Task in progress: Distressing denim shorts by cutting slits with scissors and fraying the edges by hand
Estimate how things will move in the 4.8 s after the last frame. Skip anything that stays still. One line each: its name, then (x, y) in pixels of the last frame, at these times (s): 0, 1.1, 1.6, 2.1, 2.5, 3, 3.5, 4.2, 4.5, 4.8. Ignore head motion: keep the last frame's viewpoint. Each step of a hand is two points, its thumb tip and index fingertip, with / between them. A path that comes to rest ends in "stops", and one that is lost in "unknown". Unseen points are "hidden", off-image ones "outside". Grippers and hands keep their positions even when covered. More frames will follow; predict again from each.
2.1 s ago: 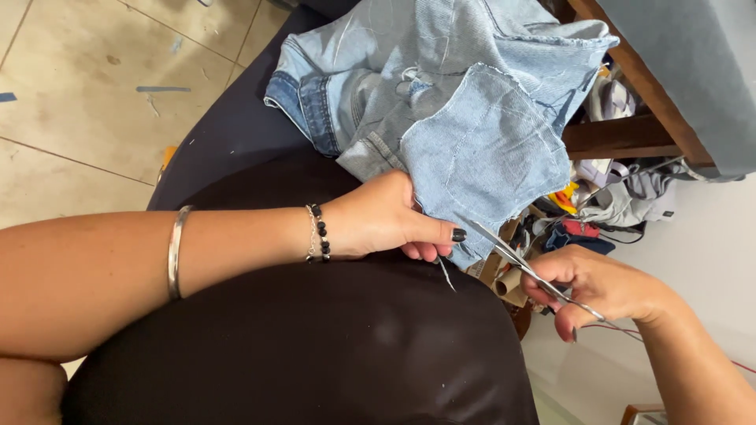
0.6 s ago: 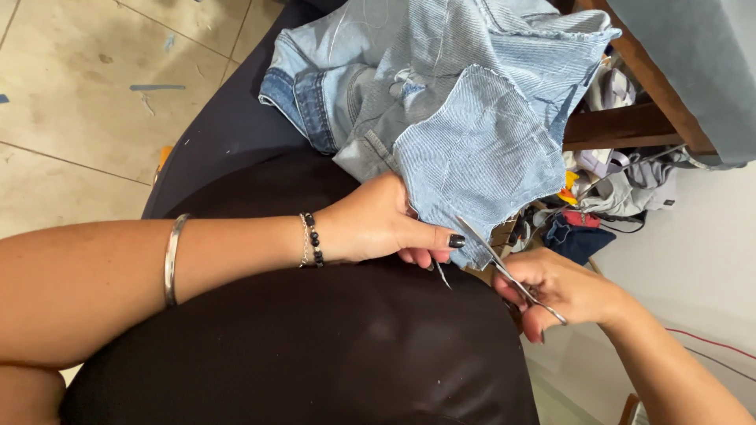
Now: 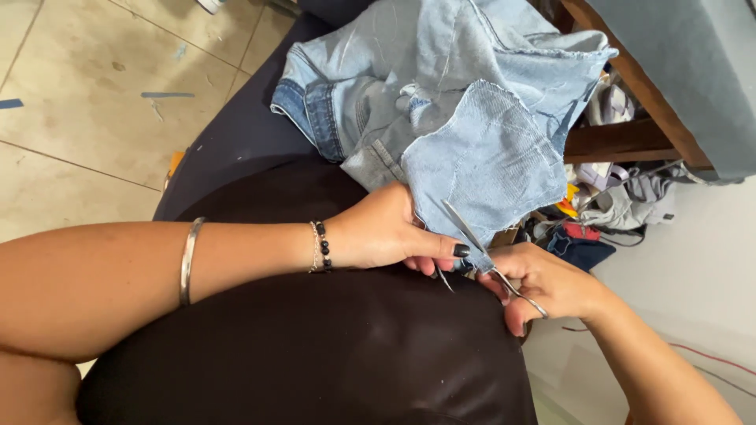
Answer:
light blue denim shorts: (446, 116) (447, 116) (445, 112) (451, 111) (455, 112) (468, 111) (490, 115) (540, 141) (608, 198) (503, 120)
metal scissors: (489, 262) (478, 253) (474, 247) (459, 236) (456, 237) (449, 234) (530, 241) (626, 213) outside (657, 170)
small denim scraps: hidden hidden hidden hidden hidden (415, 228) (405, 215) hidden hidden hidden
left hand: (463, 251)/(451, 255) (436, 230)/(425, 239) (432, 224)/(422, 234) (442, 238)/(429, 239) (422, 221)/(402, 233) (420, 221)/(400, 236) (400, 204)/(403, 202) (526, 1)/(507, 0) (484, 205)/(480, 191) (378, 158)/(375, 138)
right hand: (514, 336)/(510, 301) (500, 328)/(510, 292) (498, 322)/(501, 288) (482, 316)/(489, 281) (483, 325)/(487, 281) (464, 313)/(478, 275) (537, 337)/(497, 277) (544, 222)/(547, 216) (698, 184)/(703, 182) (604, 162)/(631, 154)

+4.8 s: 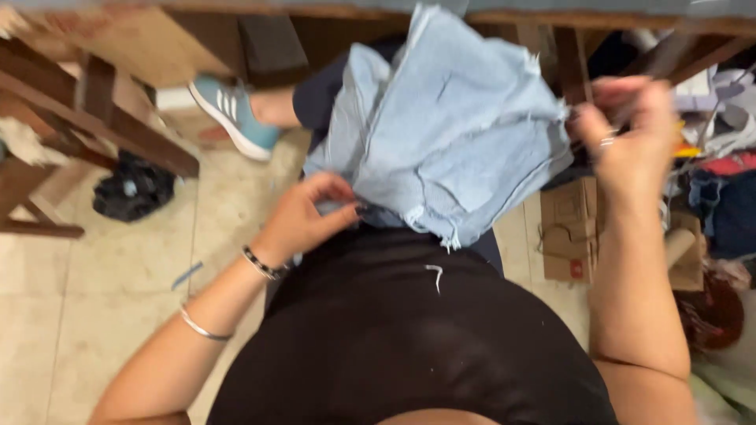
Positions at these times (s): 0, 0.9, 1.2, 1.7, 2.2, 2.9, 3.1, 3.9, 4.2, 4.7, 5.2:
light blue denim shorts: (437, 136) (451, 134) (444, 127) (454, 128) (438, 136) (431, 134) (427, 134) (435, 132) (435, 131) (431, 130) (440, 133)
metal scissors: (644, 89) (566, 170) (559, 190) (533, 253) (514, 245) (497, 233) (504, 239) (496, 235) (499, 234) (486, 230) (476, 227)
left hand: (357, 211)/(351, 197) (391, 119)/(363, 113) (455, 197)/(443, 222) (466, 199)/(455, 223) (461, 214)/(455, 223) (467, 212)/(457, 230) (467, 213)/(456, 232) (455, 205)/(445, 223) (452, 205)/(440, 226) (460, 208)/(445, 229) (440, 192)/(431, 211)
right hand: (584, 110)/(603, 89) (470, 194)/(504, 191) (490, 249)/(499, 218) (560, 314)/(556, 295) (545, 300)/(541, 284) (526, 286)/(522, 269) (530, 293)/(539, 278) (518, 292)/(526, 271) (538, 285)/(528, 272) (512, 280)/(510, 264) (494, 280)/(508, 262)

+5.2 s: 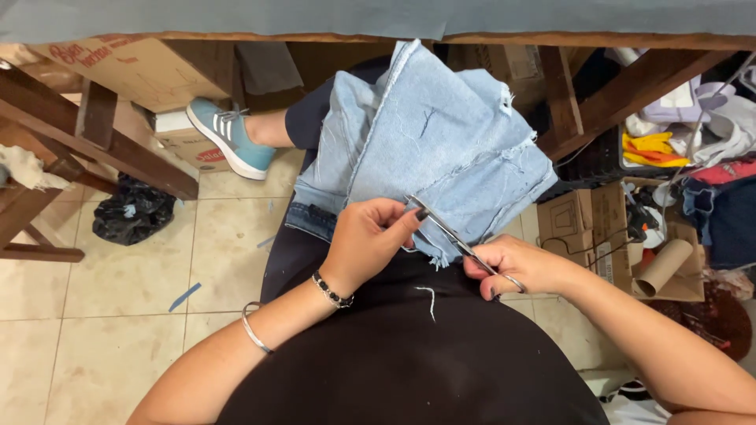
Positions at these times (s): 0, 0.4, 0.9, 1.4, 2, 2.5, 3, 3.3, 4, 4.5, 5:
light blue denim shorts: (419, 156) (418, 159) (415, 157) (440, 157) (441, 156) (446, 161) (434, 162) (391, 187) (361, 172) stops
metal scissors: (461, 246) (450, 237) (442, 236) (496, 202) (495, 182) (568, 198) (659, 135) (643, 33) (435, 194) (452, 199) (499, 179)
left hand: (420, 213)/(413, 232) (416, 215)/(412, 232) (410, 226)/(410, 236) (373, 194)/(366, 182) (414, 205)/(421, 180) (422, 124)/(361, 95) (354, 150)/(351, 170) (345, 213)/(352, 243) (389, 239)/(400, 194) (390, 222)/(392, 218) (401, 253)/(408, 238)
right hand: (479, 298)/(493, 280) (466, 287)/(480, 269) (456, 296)/(474, 274) (449, 238)/(462, 206) (449, 216)/(452, 206) (508, 217)/(535, 183) (568, 163)/(572, 158) (561, 85)/(588, 99) (406, 206)/(421, 194) (419, 200)/(436, 197) (443, 204)/(469, 201)

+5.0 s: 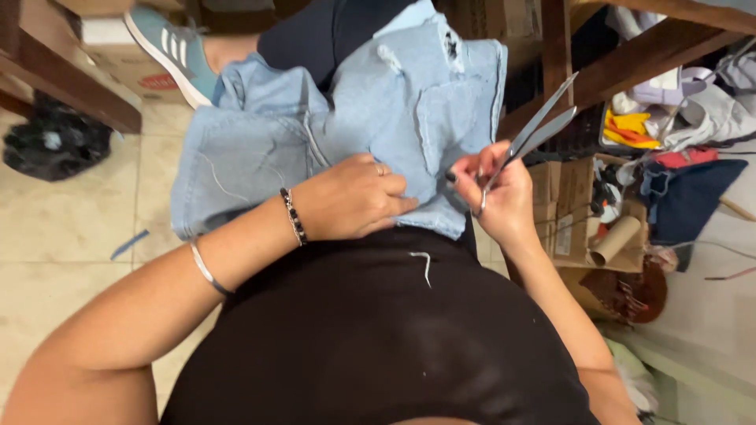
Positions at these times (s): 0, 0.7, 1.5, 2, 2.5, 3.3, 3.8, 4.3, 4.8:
light blue denim shorts: (354, 130) (363, 110) (369, 104) (363, 102) (343, 123) (344, 135) (347, 117) (349, 99) (354, 94)
metal scissors: (514, 151) (558, 184) (479, 211) (482, 214) (463, 156) (484, 135) (495, 137) (488, 225) (478, 202)
left hand: (401, 224)/(408, 207) (426, 189)/(421, 175) (442, 159)/(439, 160) (447, 154)/(446, 161) (411, 202)/(393, 176) (388, 218)/(409, 190) (444, 156)/(424, 158) (433, 138)/(433, 150) (437, 137)/(433, 147)
right hand: (448, 173)/(477, 172) (494, 231)/(507, 196) (481, 255)/(499, 240) (481, 255)/(507, 242) (428, 183)/(436, 160) (439, 165)/(445, 159) (449, 167)/(455, 159) (484, 271)/(508, 256) (474, 250)/(503, 239)

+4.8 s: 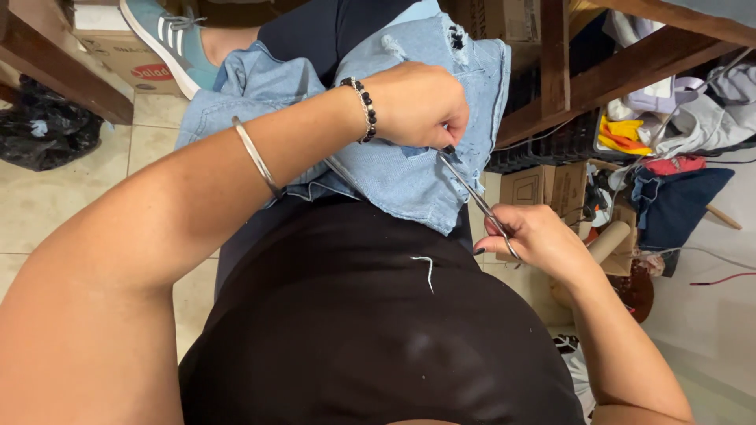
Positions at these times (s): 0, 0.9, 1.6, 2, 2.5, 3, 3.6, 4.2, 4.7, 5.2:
light blue denim shorts: (360, 89) (357, 99) (345, 125) (349, 110) (342, 106) (335, 115) (329, 114) (329, 119) (349, 122) (358, 123)
metal scissors: (480, 202) (469, 139) (481, 128) (488, 135) (533, 158) (480, 205) (480, 198) (510, 144) (490, 142) (494, 193)
small denim scraps: (415, 150) hidden (360, 140) hidden hidden hidden hidden hidden hidden hidden
left hand: (442, 135)/(438, 145) (442, 124)/(433, 127) (399, 191)/(387, 197) (426, 139)/(430, 143) (442, 129)/(431, 136) (440, 119)/(422, 131) (443, 119)/(424, 131) (440, 127)/(424, 142) (381, 182)/(379, 177) (414, 192)/(401, 189)
right hand: (475, 250)/(504, 240) (435, 170)/(450, 145) (440, 162)/(443, 158) (448, 170)/(454, 163) (498, 219)/(500, 209) (484, 262)/(496, 257) (477, 255)/(499, 248) (455, 189)/(481, 145) (441, 181)/(453, 157) (471, 245)/(482, 230)

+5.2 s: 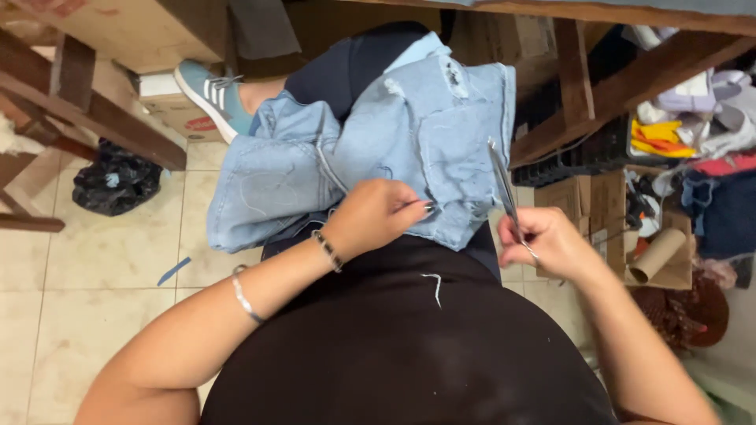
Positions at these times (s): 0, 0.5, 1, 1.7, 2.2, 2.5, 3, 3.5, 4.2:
light blue denim shorts: (372, 151) (376, 152) (374, 155) (371, 153) (373, 154) (371, 153) (375, 154) (397, 155) (385, 158)
metal scissors: (510, 207) (498, 239) (482, 228) (465, 225) (458, 222) (451, 218) (497, 207) (487, 200) (549, 116)
left hand: (428, 211)/(418, 209) (427, 204)/(426, 210) (434, 205)/(428, 208) (433, 208)/(430, 210) (434, 210)/(431, 212) (433, 212)/(429, 213) (416, 208)/(423, 200) (349, 155)/(317, 171) (312, 191)/(303, 205)
right hand: (492, 260)/(501, 244) (524, 286)/(530, 274) (499, 276)/(510, 260) (478, 275)/(497, 258) (468, 271)/(491, 255) (460, 266)/(485, 249) (487, 251)/(488, 239) (465, 214)/(472, 206) (504, 143)/(513, 140)

